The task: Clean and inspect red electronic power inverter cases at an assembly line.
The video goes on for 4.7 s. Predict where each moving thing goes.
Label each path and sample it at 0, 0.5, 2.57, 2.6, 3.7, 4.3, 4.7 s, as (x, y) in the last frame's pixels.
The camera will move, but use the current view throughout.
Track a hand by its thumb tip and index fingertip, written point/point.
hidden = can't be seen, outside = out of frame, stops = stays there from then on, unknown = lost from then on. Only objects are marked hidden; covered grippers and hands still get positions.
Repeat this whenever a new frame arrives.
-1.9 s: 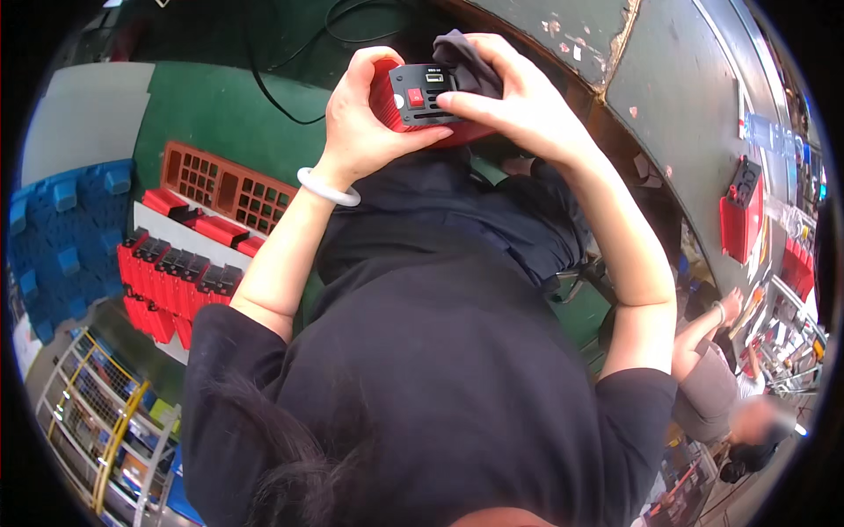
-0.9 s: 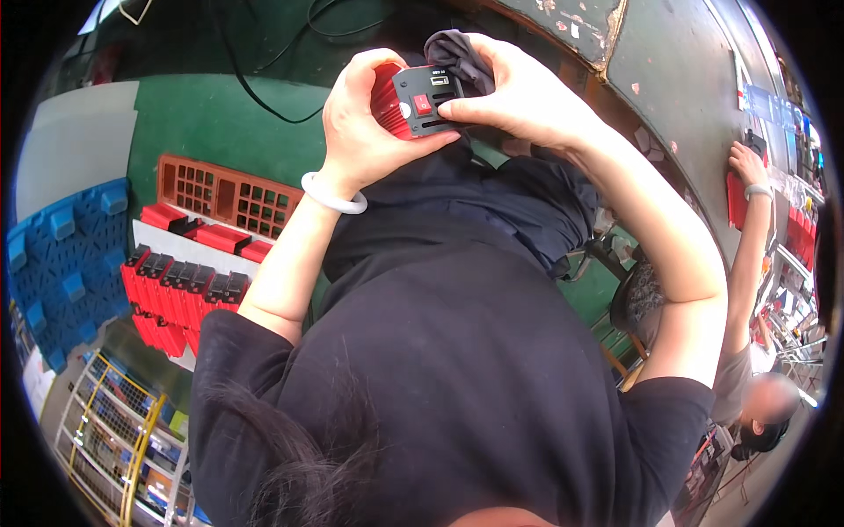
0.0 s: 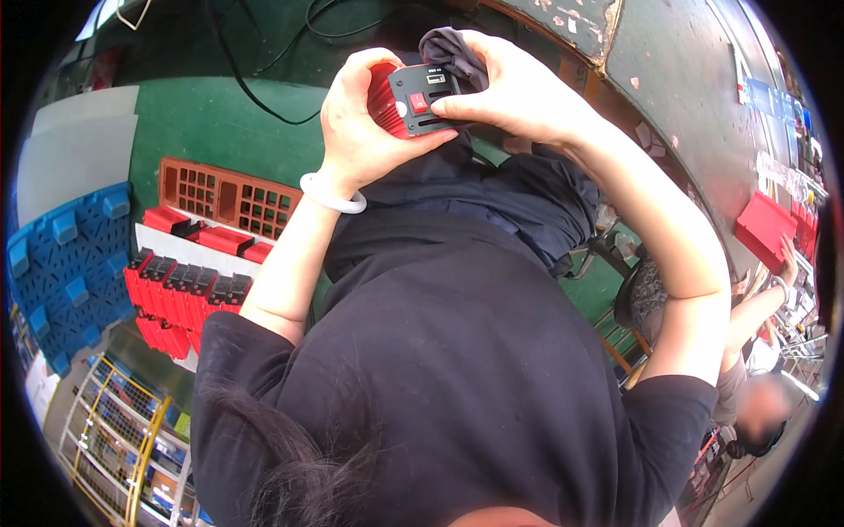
red power inverter: (417, 100) (416, 101) (426, 93) (431, 91) (416, 93) (419, 92) (426, 83)
dark gray cloth: (451, 55) (451, 56) (464, 35) (473, 28) (441, 89) (447, 84) (433, 95)
left hand: (450, 130)/(401, 61) (448, 131)/(399, 62) (441, 124)/(389, 57) (440, 123)/(386, 56) (445, 125)/(396, 57) (447, 121)/(399, 55) (435, 118)/(394, 54)
right hand: (438, 109)/(435, 48) (439, 111)/(433, 49) (450, 71)/(446, 36) (461, 59)/(456, 30) (469, 114)/(454, 92) (469, 103)/(457, 85) (449, 122)/(440, 96)

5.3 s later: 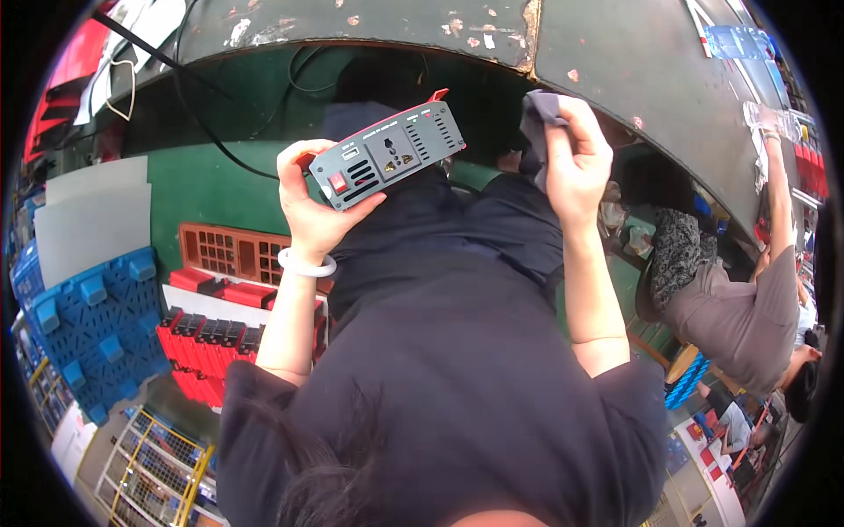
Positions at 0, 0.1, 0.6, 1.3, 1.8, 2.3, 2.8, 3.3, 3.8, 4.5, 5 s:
red power inverter: (388, 154) (390, 157) (390, 171) (390, 170) (397, 163) (396, 160) (392, 154) (384, 147) (377, 152) (240, 138) (278, 142)
dark gray cloth: (538, 125) (519, 130) (478, 180) (430, 179) (376, 183) (381, 200) (375, 233) (376, 184) (357, 204) (454, 171) (436, 157)
left hand: (379, 194)/(319, 146) (382, 197)/(323, 148) (390, 210)/(328, 165) (388, 208)/(326, 161) (400, 204)/(343, 159) (389, 191)/(333, 150) (386, 184)/(329, 144) (388, 183)/(326, 141) (367, 186)/(310, 146) (191, 177)/(225, 139) (225, 170)/(267, 143)
right hand: (548, 119)/(538, 100) (533, 128)/(520, 111) (490, 176)/(484, 161) (450, 205)/(434, 175) (412, 204)/(386, 176) (410, 220)/(380, 203) (410, 244)/(387, 240) (407, 193)/(383, 190) (387, 218)/(369, 215) (456, 169)/(446, 151) (441, 160)/(431, 146)

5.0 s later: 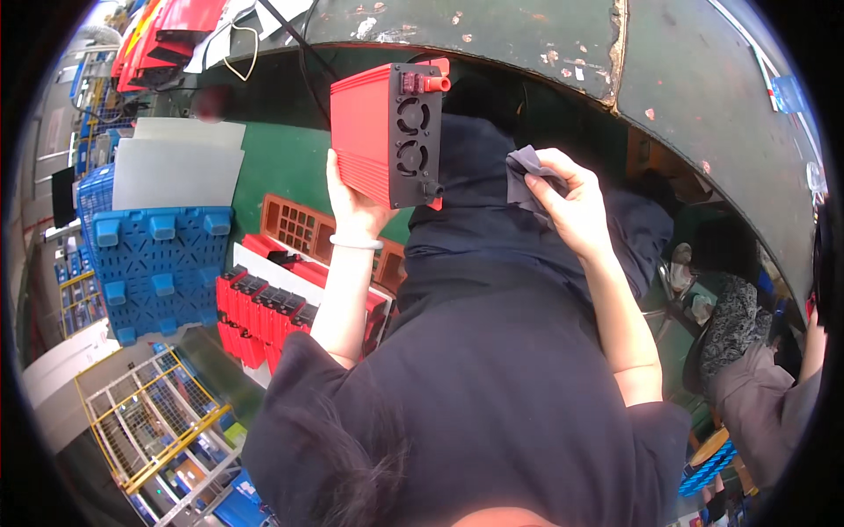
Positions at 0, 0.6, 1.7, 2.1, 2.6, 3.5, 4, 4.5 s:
red power inverter: (384, 136) (398, 158) (455, 170) (471, 147) (480, 109) (535, 118) (506, 67) (529, 12)
dark gray cloth: (525, 177) (519, 182) (499, 80) (544, 105) (547, 207) (639, 111) (662, 122) (603, 107)
left hand: (330, 147)/(373, 134) (337, 157)/(374, 139) (377, 135)/(385, 120) (387, 112)/(388, 100) (401, 77)/(387, 65) (465, 82)/(481, 65) (423, 58)/(470, 49) (451, 14)/(472, 1)
right hand: (529, 180)/(522, 165) (522, 184)/(517, 173) (511, 105)/(496, 78) (549, 120)/(535, 99) (544, 207)/(537, 178) (612, 128)/(595, 105) (660, 130)/(669, 105) (604, 96)/(589, 76)

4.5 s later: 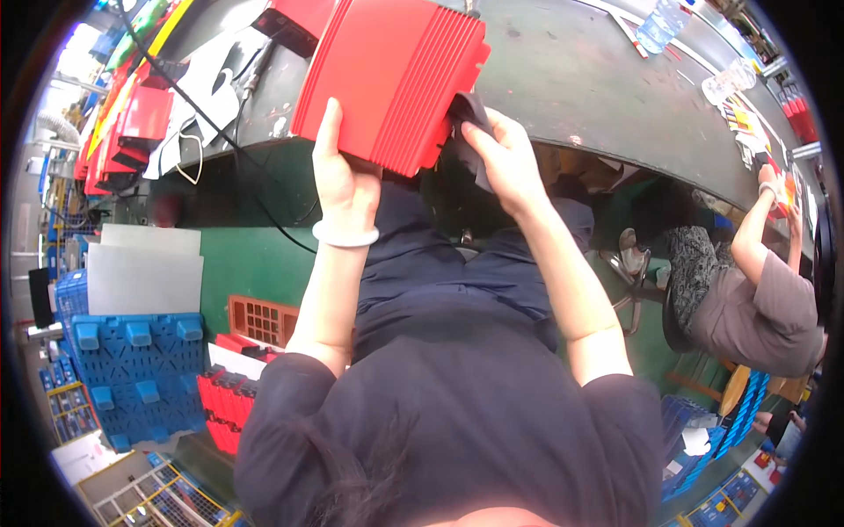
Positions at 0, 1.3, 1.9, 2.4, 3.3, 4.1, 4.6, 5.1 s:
red power inverter: (389, 82) (424, 77) (435, 76) (423, 71) (430, 66) (406, 73) (293, 234) (286, 251)
dark gray cloth: (468, 134) (452, 151) (450, 159) (443, 183) (452, 164) (525, 106) (295, 80) (291, 60)
air blow gun with black hose: (257, 69) (257, 69) (257, 69) (257, 69) (257, 69) (257, 69) (257, 69) (269, 37)
left hand: (331, 104)/(349, 87) (348, 85)/(389, 80) (360, 79)/(400, 79) (341, 77)/(380, 68) (344, 72)/(392, 64) (319, 92)/(362, 73) (254, 273)/(270, 249) (254, 296)/(267, 271)
right hand: (464, 125)/(450, 114) (478, 162)/(455, 157) (471, 173)/(447, 164) (460, 193)/(448, 174) (475, 170)/(452, 168) (529, 126)/(521, 111) (274, 74)/(289, 63) (264, 54)/(281, 50)

